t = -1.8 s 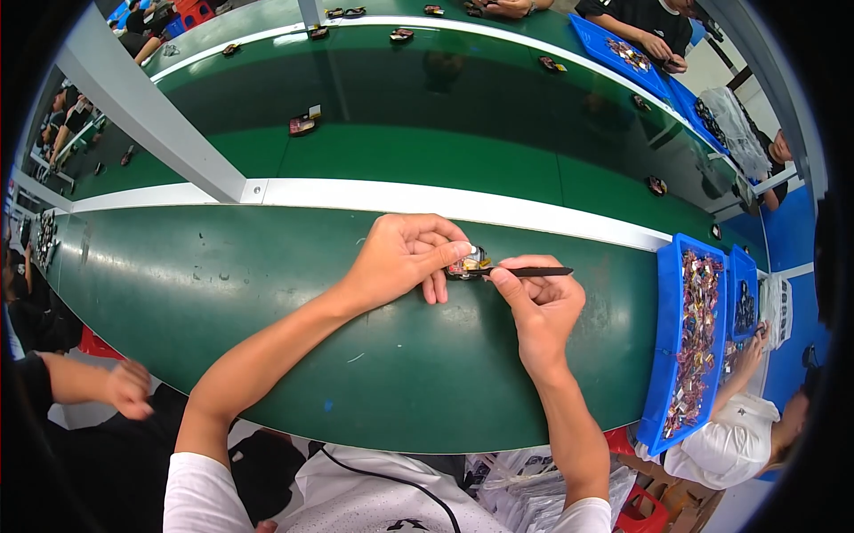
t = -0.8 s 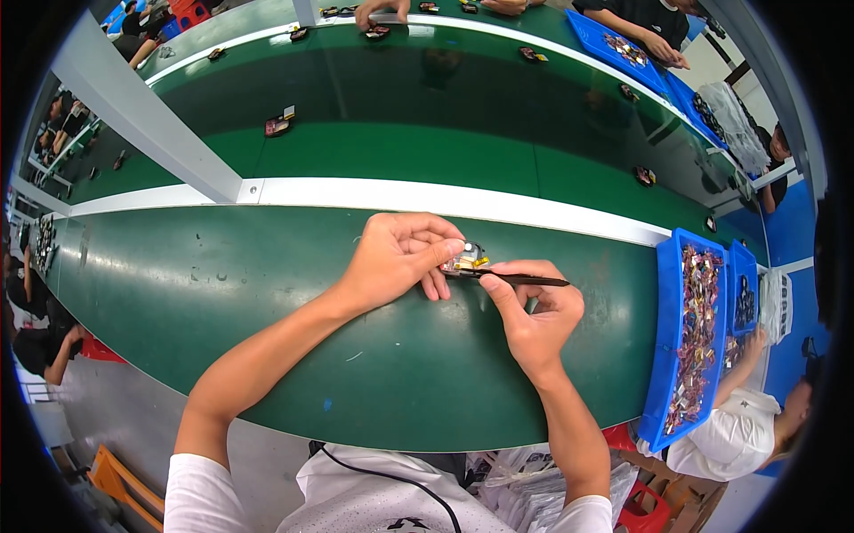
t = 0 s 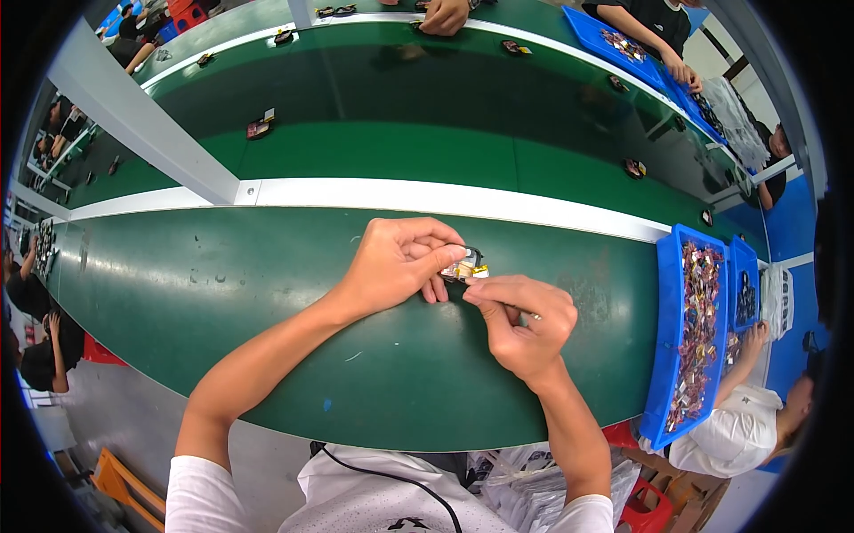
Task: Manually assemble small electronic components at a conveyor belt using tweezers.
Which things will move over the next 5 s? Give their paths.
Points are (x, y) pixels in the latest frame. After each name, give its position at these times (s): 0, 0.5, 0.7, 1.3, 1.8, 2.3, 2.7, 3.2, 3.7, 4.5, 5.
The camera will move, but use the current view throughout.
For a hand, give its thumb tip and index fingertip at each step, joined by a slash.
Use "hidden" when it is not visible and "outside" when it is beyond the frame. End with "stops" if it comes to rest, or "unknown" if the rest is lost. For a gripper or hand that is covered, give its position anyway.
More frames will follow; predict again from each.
black tweezers: (504, 301) (483, 292) (457, 277) (470, 258) (462, 262) (454, 267) (460, 262) (458, 269) (468, 266) hidden hidden
small black electronic module with battery: (464, 266) (457, 257) (434, 239) (365, 108) (293, 108) stops
left hand: (459, 251)/(460, 250) (447, 252)/(449, 242) (429, 241)/(430, 233) (357, 101)/(354, 100) (379, 168)/(390, 144) (415, 260)/(414, 258) (416, 255)/(424, 252) (412, 252)/(424, 249) (421, 264)/(433, 254) (420, 255)/(437, 247) (392, 229)/(402, 217)
right hand: (474, 289)/(478, 289) (466, 285)/(468, 282) (457, 281)/(458, 274) (454, 250)/(468, 249) (458, 260)/(470, 256) (441, 271)/(451, 266) (445, 268)/(455, 262) (439, 268)/(452, 262) (482, 254)/(473, 264) (485, 219)/(482, 281) (246, 320)/(329, 267)

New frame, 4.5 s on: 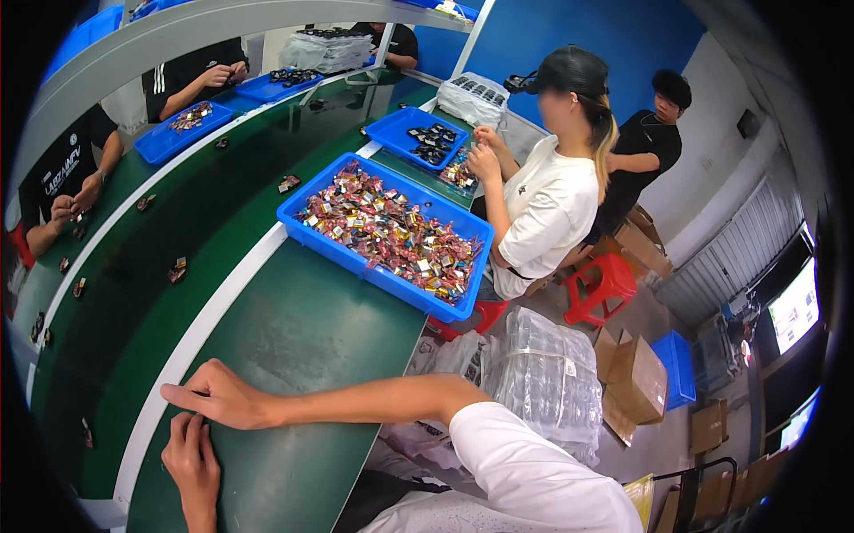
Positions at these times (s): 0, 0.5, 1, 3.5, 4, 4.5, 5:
small black electronic module with battery: (177, 270) (177, 270) (177, 270) (154, 395) (161, 398) (186, 391) (194, 398)
left hand: (202, 431)/(198, 417) (194, 429)/(188, 416) (211, 436)/(205, 422) (142, 397)/(143, 392) (147, 402)/(149, 396) (171, 391)/(174, 387) (183, 398)/(188, 392)
right hand: (170, 390)/(221, 410) outside/(151, 494) (212, 507)/(208, 460) (232, 404)/(257, 375) (225, 342)/(240, 365) (223, 333)/(250, 357) (224, 334)/(266, 359)

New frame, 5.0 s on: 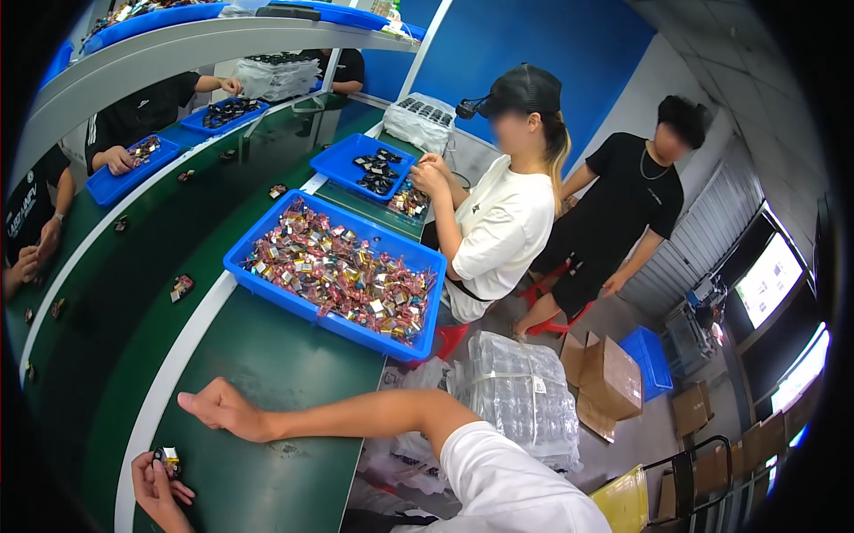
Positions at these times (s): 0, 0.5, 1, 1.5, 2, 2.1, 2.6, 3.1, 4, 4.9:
black tweezers: hidden hidden hidden hidden (597, 428) (580, 440) (494, 470) (440, 494) hidden (305, 497)
small black electronic module with battery: (167, 461) (168, 458) (172, 456) (168, 452) (164, 450) (169, 448) (176, 450) (195, 447) (200, 408) hidden
right hand: (183, 398)/(228, 418) (194, 374)/(231, 403) (197, 382)/(238, 403) (739, 458)/(737, 457) (595, 416)/(601, 425) (574, 426)/(583, 434) (485, 465)/(497, 470) (425, 493)/(445, 496) (304, 442)/(297, 431) (365, 425)/(309, 426)

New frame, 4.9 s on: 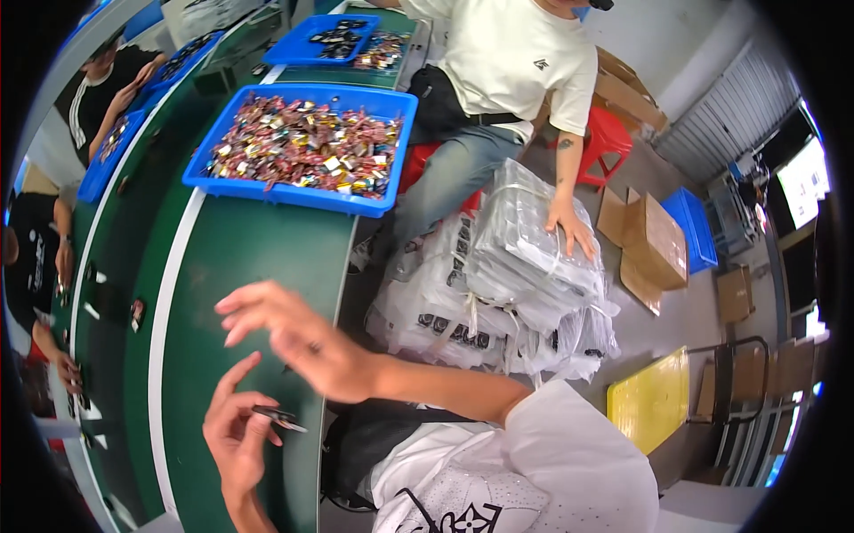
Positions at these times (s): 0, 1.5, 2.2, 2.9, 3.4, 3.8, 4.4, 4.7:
black tweezers: (278, 417) (153, 351) (141, 344) (425, 321) (162, 351) (176, 357) stops
small black electronic module with battery: hidden (187, 395) (169, 413) (175, 407) (185, 391) (178, 389) stops
left hand: (256, 404)/(262, 401) (179, 403)/(179, 392) (160, 416)/(158, 407) (165, 412)/(164, 403) (179, 399)/(177, 389) (175, 397)/(172, 388) stops
right hand: (284, 330)/(243, 338) (154, 371)/(150, 362) (139, 363)/(148, 368) (426, 289)/(414, 329) (164, 368)/(162, 367) (179, 377)/(174, 366) stops

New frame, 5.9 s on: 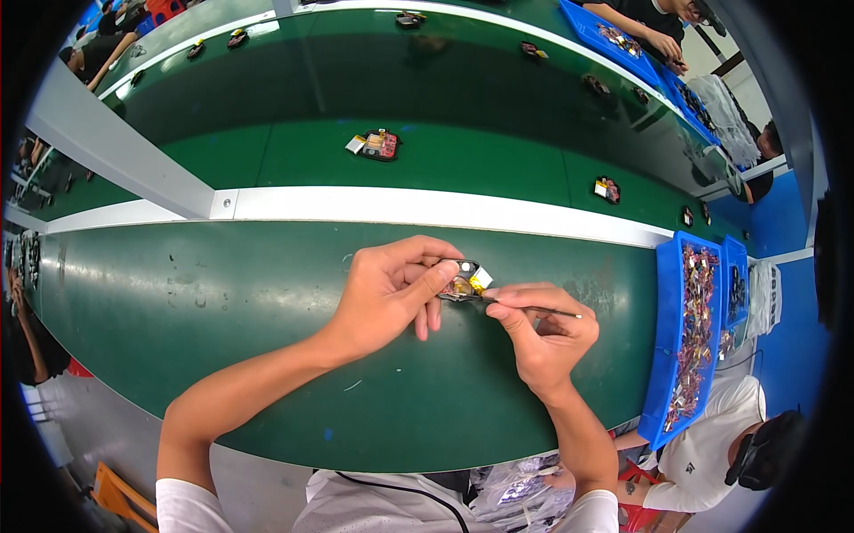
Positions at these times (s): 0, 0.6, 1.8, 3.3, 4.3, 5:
black tweezers: (528, 308) (539, 307) (573, 338) (617, 305) (650, 283) (642, 304)
small black electronic module with battery: (462, 280) (499, 292) (577, 291) (613, 187) stops
small black electronic module with battery: (376, 144) (376, 144) (376, 144) (375, 145) (568, 287) (591, 299)
left hand: (448, 267)/(460, 260) (471, 274)/(481, 266) (529, 290)/(532, 270) (377, 141)/(352, 174) (573, 283)/(566, 282) (595, 291)/(593, 287)
right hand: (489, 303)/(501, 296) (509, 307)/(521, 300) (552, 322)/(558, 319) (602, 298)/(619, 294) (640, 283)/(641, 277) (626, 304)/(632, 302)

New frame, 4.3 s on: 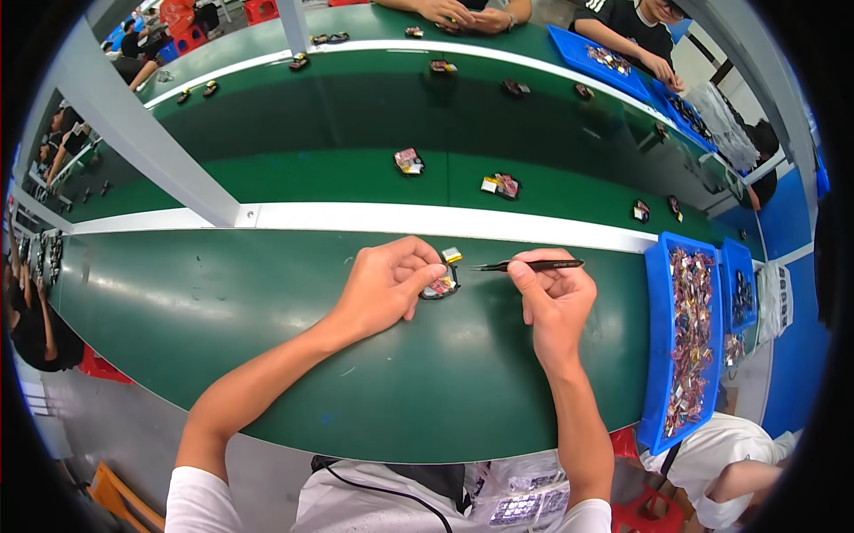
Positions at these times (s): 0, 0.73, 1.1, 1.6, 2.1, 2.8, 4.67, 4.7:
black tweezers: (531, 265) (527, 291) (539, 289) (554, 284) (572, 298) (581, 307) (587, 320) (588, 319)
small black electronic module with battery: (440, 277) (464, 288) (478, 290) (495, 287) (510, 289) (526, 286) (537, 291) (537, 291)
left hand: (436, 270)/(435, 271) (460, 278)/(463, 274) (473, 281)/(476, 276) (487, 283)/(495, 271) (501, 276)/(510, 274) (519, 272)/(528, 269) (532, 279)/(537, 277) (534, 282)/(538, 278)
right hand: (514, 265)/(519, 260) (505, 291)/(512, 289) (514, 291)/(521, 286) (533, 289)/(537, 282) (543, 296)/(551, 291) (552, 304)/(560, 298) (559, 313)/(568, 307) (558, 313)/(568, 308)

